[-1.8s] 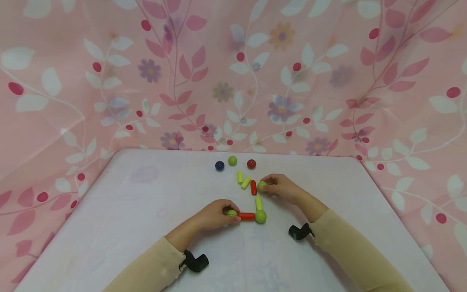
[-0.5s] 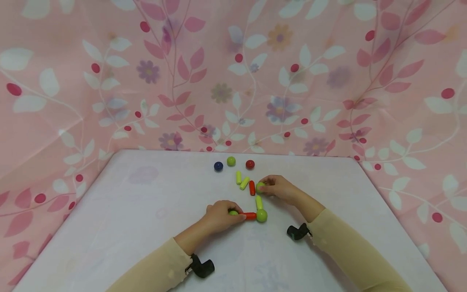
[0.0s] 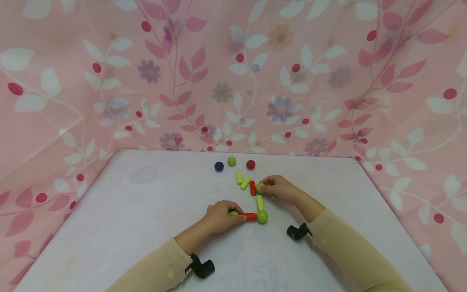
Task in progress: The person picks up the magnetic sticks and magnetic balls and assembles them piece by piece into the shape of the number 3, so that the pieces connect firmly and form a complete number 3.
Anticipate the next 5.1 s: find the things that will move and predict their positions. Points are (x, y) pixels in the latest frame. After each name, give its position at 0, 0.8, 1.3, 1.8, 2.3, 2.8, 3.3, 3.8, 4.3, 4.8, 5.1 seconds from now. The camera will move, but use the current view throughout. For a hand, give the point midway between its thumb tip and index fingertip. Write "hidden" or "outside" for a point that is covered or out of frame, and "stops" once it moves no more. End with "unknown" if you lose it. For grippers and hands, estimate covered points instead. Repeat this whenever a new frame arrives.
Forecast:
right hand: (257, 187) (256, 190) (256, 191) (256, 191) (258, 191) (261, 192) (265, 197) (266, 204) (263, 206) stops

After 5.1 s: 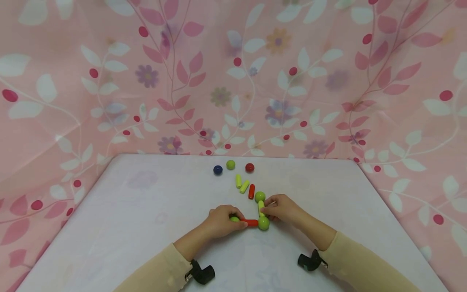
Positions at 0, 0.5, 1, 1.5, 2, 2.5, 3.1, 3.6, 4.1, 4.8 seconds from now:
red magnetic stick: (251, 191) (251, 191) (251, 191) (252, 191) (252, 191) (251, 189) (253, 178) (253, 181) (256, 183) (257, 186)
left hand: (244, 225) (244, 221) (248, 200) (252, 188) (252, 190) (251, 191) (252, 179) (252, 178) (255, 181) (257, 185)

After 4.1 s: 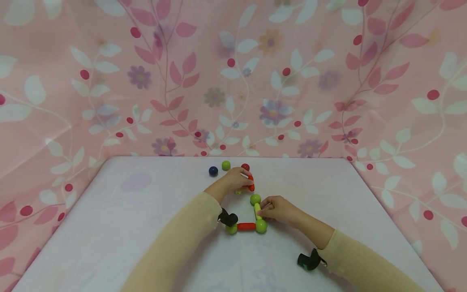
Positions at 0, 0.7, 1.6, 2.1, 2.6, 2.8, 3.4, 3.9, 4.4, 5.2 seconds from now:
left hand: (251, 181) (252, 185) (253, 186) (254, 186) (250, 182) (247, 178) (245, 166) (246, 167) (245, 168) (249, 170)

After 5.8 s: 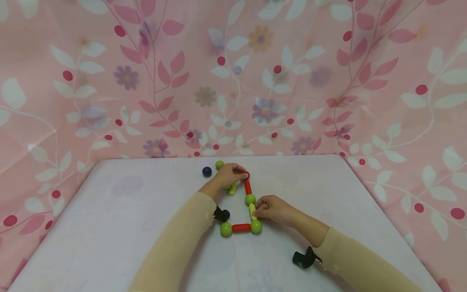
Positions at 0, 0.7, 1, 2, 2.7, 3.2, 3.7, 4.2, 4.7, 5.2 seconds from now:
yellow magnetic stick: (232, 189) (232, 189) (232, 189) (232, 189) (231, 189) (228, 189) (228, 189) (229, 191) (231, 185) (232, 177)
left hand: (245, 174) (245, 177) (246, 177) (239, 181) (232, 189) (226, 190) (226, 191) (227, 193) (230, 186) (231, 178)
right hand: (252, 213) (252, 213) (252, 213) (252, 213) (253, 212) (256, 197) (252, 181) (246, 176) stops

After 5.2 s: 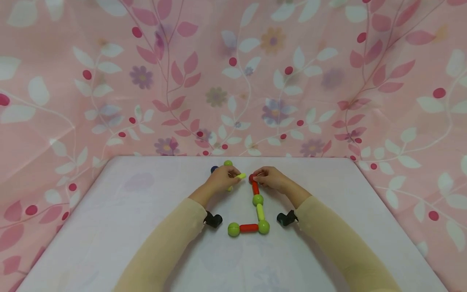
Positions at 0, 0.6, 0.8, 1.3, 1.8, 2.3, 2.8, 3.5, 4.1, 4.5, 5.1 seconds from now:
left hand: (239, 178) (241, 179) (241, 179) (242, 180) (241, 180) (238, 180) (232, 181) (229, 174) (228, 162) (228, 165) (230, 168)

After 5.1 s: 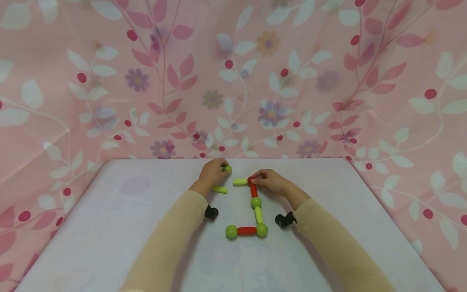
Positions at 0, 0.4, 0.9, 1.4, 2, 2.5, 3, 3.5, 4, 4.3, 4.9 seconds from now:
green magnetic ball: (228, 170) (228, 169) (226, 173) (227, 180) stops
left hand: (227, 169) (227, 170) (226, 175) (227, 181) (227, 182) (227, 182) (227, 182) (223, 182) (219, 189) (218, 192) (218, 197)

